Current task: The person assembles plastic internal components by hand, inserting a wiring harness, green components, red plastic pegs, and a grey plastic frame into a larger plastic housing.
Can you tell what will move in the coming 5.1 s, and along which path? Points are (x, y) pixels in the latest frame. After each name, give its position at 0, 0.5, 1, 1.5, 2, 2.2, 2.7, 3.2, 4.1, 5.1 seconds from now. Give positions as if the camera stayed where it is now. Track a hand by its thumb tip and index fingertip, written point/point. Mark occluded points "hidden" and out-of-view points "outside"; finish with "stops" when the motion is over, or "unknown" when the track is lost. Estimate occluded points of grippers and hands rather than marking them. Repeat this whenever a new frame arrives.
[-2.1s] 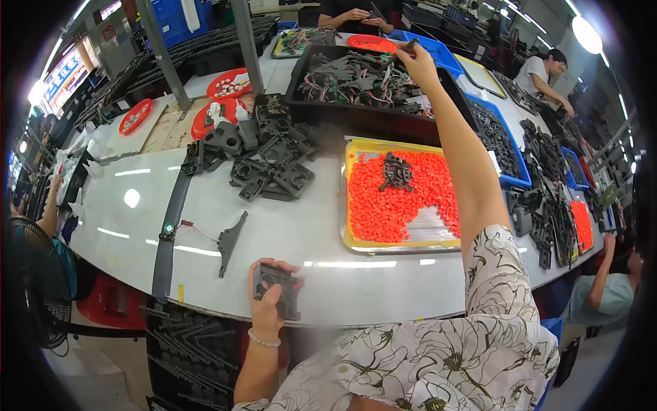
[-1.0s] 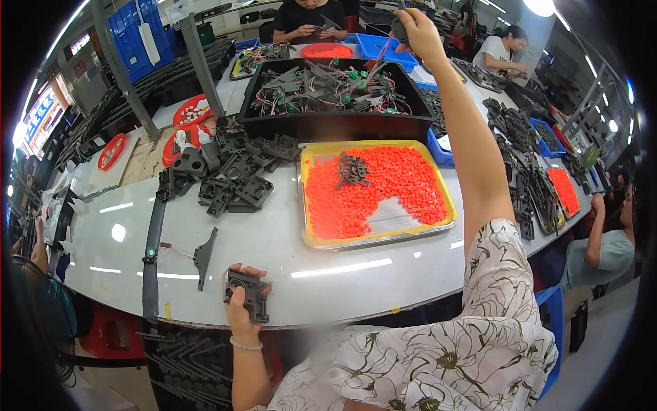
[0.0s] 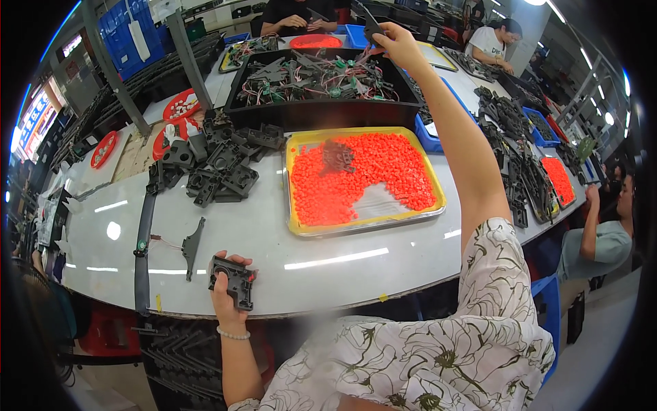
dark grey plastic housing: (233, 283) (231, 283) (242, 280) (281, 268) (295, 267) stops
grey plastic frame with wiring harness: (372, 27) (411, 13) (373, 34) (385, 12) (369, 8) outside (368, 39) (343, 84) (290, 109) (300, 113)
left hand: (221, 274)/(224, 252) (221, 275)/(225, 254) (236, 272)/(230, 250) (280, 259)/(276, 238) (285, 236)/(274, 217) (305, 146)/(291, 121) (326, 75)/(332, 84) (288, 70)/(297, 78) (261, 86)/(271, 96) (280, 83)/(287, 92)
right hand: (374, 37)/(372, 32) (412, 10)/(413, 3) (375, 42)/(376, 34) (385, 12)/(384, 8) (371, 6)/(369, 0) (364, 5)/outside (373, 44)/(371, 37) (352, 80)/(339, 75) (297, 94)/(289, 96) (309, 89)/(306, 94)

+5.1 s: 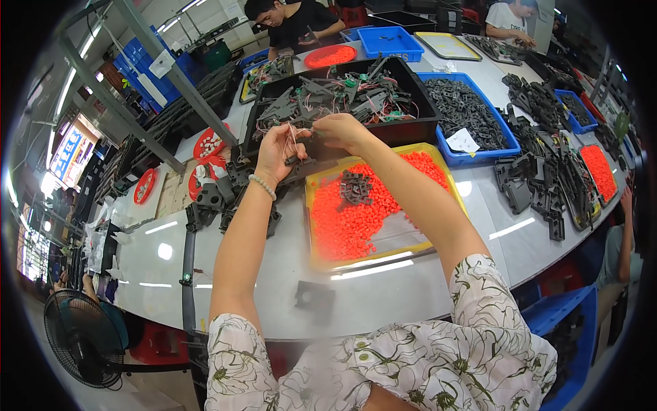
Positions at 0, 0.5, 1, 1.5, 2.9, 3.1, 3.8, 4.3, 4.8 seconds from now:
grey plastic frame with wiring harness: (311, 149) (321, 143) (299, 152) (180, 249) hidden hidden hidden hidden hidden
grey plastic frame with wiring harness: (225, 280) (225, 280) (225, 280) (225, 280) (209, 275) (195, 265) (174, 271) (156, 245) (177, 248)
grey plastic frame with wiring harness: hidden hidden hidden hidden hidden hidden (317, 115) (312, 83) (350, 37)
left hand: (284, 124)/(293, 132) (292, 107)/(302, 113) (267, 102)/(278, 110) (159, 212)/(169, 210) (221, 283)/(210, 274) (204, 276)/(196, 269) (170, 282)/(169, 272) (152, 255)/(150, 248) (177, 261)/(173, 251)
right hand: (316, 122)/(315, 126) (334, 118)/(335, 119) (356, 96)/(355, 97) (361, 131)/(354, 118) (410, 217)/(404, 209) (409, 218)/(403, 210) (327, 125)/(325, 110) (319, 84)/(321, 81) (358, 29)/(357, 25)

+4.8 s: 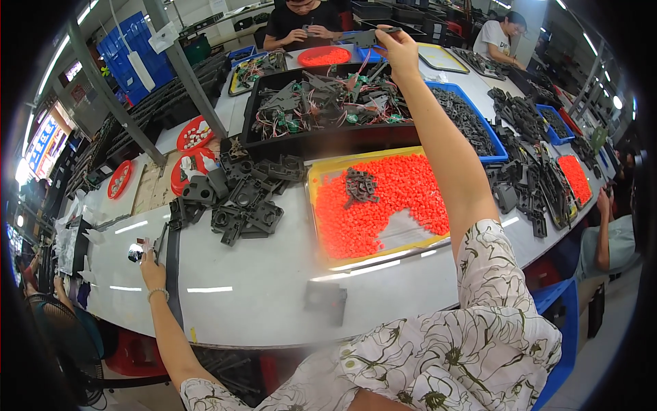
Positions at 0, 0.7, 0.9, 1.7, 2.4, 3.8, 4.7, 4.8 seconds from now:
dark grey plastic housing: (325, 301) (325, 301) (325, 301) (325, 301) (316, 300) (362, 294) (343, 283) (345, 286)
grey plastic frame with wiring harness: (156, 249) (151, 269) stops
grey plastic frame with wiring harness: (368, 38) (399, 44) (398, 36) (432, 241) (420, 266) (368, 291) (346, 277) (344, 281)
left hand: (156, 264)/(151, 253) (180, 239)/(170, 222) (214, 233)/(207, 213) (314, 317)/(305, 265) (310, 318)/(306, 280) (374, 313)/(354, 265) (354, 295)/(340, 258) (355, 306)/(340, 255)
right hand: (378, 31)/(376, 27) (392, 47)/(400, 44) (398, 29)/(404, 28) (464, 235)/(461, 220) (420, 269)/(421, 257) (389, 296)/(381, 284) (396, 264)/(386, 254) (413, 272)/(407, 264)

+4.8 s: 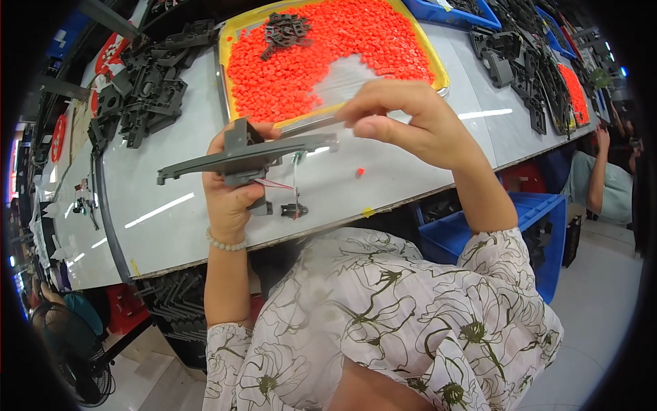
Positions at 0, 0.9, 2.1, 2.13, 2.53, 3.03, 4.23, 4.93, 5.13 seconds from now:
grey plastic frame with wiring harness: (247, 157) (260, 169) (264, 175) (265, 174) (256, 164) (260, 183) (257, 178) (258, 169) (261, 171)
left hand: (263, 195)/(245, 119) (273, 208)/(260, 121) (283, 207)/(252, 125) (283, 207)/(252, 124) (273, 202)/(248, 123) (278, 213)/(245, 123) (278, 212)/(243, 121) (279, 204)/(247, 119) (280, 204)/(248, 123)
right hand: (356, 132)/(347, 120) (311, 167)/(305, 154) (298, 168)/(289, 151) (298, 168)/(289, 151) (300, 178)/(279, 162) (297, 173)/(280, 153) (290, 168)/(282, 156) (295, 163)/(287, 150) (293, 168)/(284, 155)

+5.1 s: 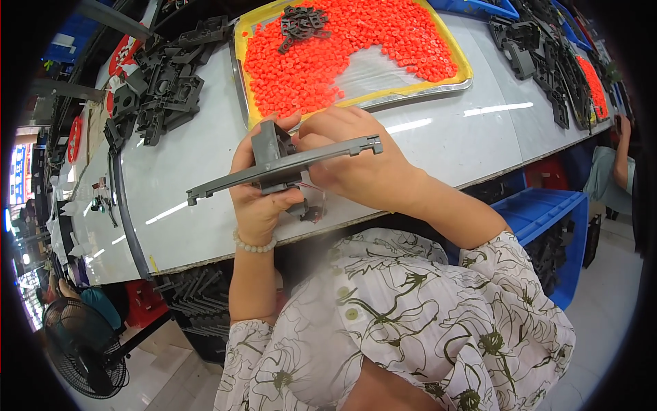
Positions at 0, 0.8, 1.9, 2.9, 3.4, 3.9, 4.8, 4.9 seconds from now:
dark grey plastic housing: (277, 164) (252, 170) (265, 176) (267, 172) (257, 173) stops
grey plastic frame with wiring harness: (284, 165) (244, 170) (223, 149) (231, 156) (196, 166) (206, 192) stops
left hand: (304, 200)/(270, 117) (269, 206)/(246, 115) (252, 199)/(248, 113) (266, 203)/(265, 126) (240, 166)/(249, 118) (266, 163)/(228, 123) stops
right hand: (318, 162)/(308, 149) (342, 161)/(331, 141) (330, 134)/(308, 147) (282, 184)/(278, 170) (310, 209)/(307, 160) (320, 180)/(306, 162) (332, 175)/(320, 160) (330, 180)/(316, 164)

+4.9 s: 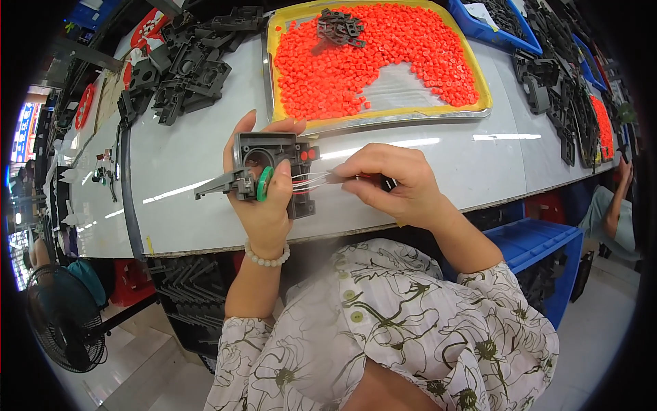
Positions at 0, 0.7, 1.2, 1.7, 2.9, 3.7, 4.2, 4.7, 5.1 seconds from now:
dark grey plastic housing: (275, 170) (277, 174) (276, 176) (282, 179) (283, 183) (284, 188) (286, 189) (284, 188) (286, 179)
grey plastic frame with wiring harness: (228, 185) (233, 195) (237, 198) (252, 205) (246, 211) (256, 229) (256, 233) (249, 233) (240, 198)
left hand: (287, 161)/(253, 113) (294, 167)/(258, 115) (297, 168)/(262, 116) (305, 173)/(268, 122) (305, 173)/(268, 127) (308, 180)/(265, 131) (310, 183)/(271, 135) (308, 185)/(271, 136) (306, 175)/(275, 130)
right hand: (350, 188)/(340, 171) (349, 182)/(347, 156) (351, 185)/(351, 168) (348, 175)/(342, 147) (334, 174)/(332, 159) (335, 177)/(337, 168) (334, 184)/(334, 170) (338, 187)/(341, 170) (337, 180)/(334, 157)

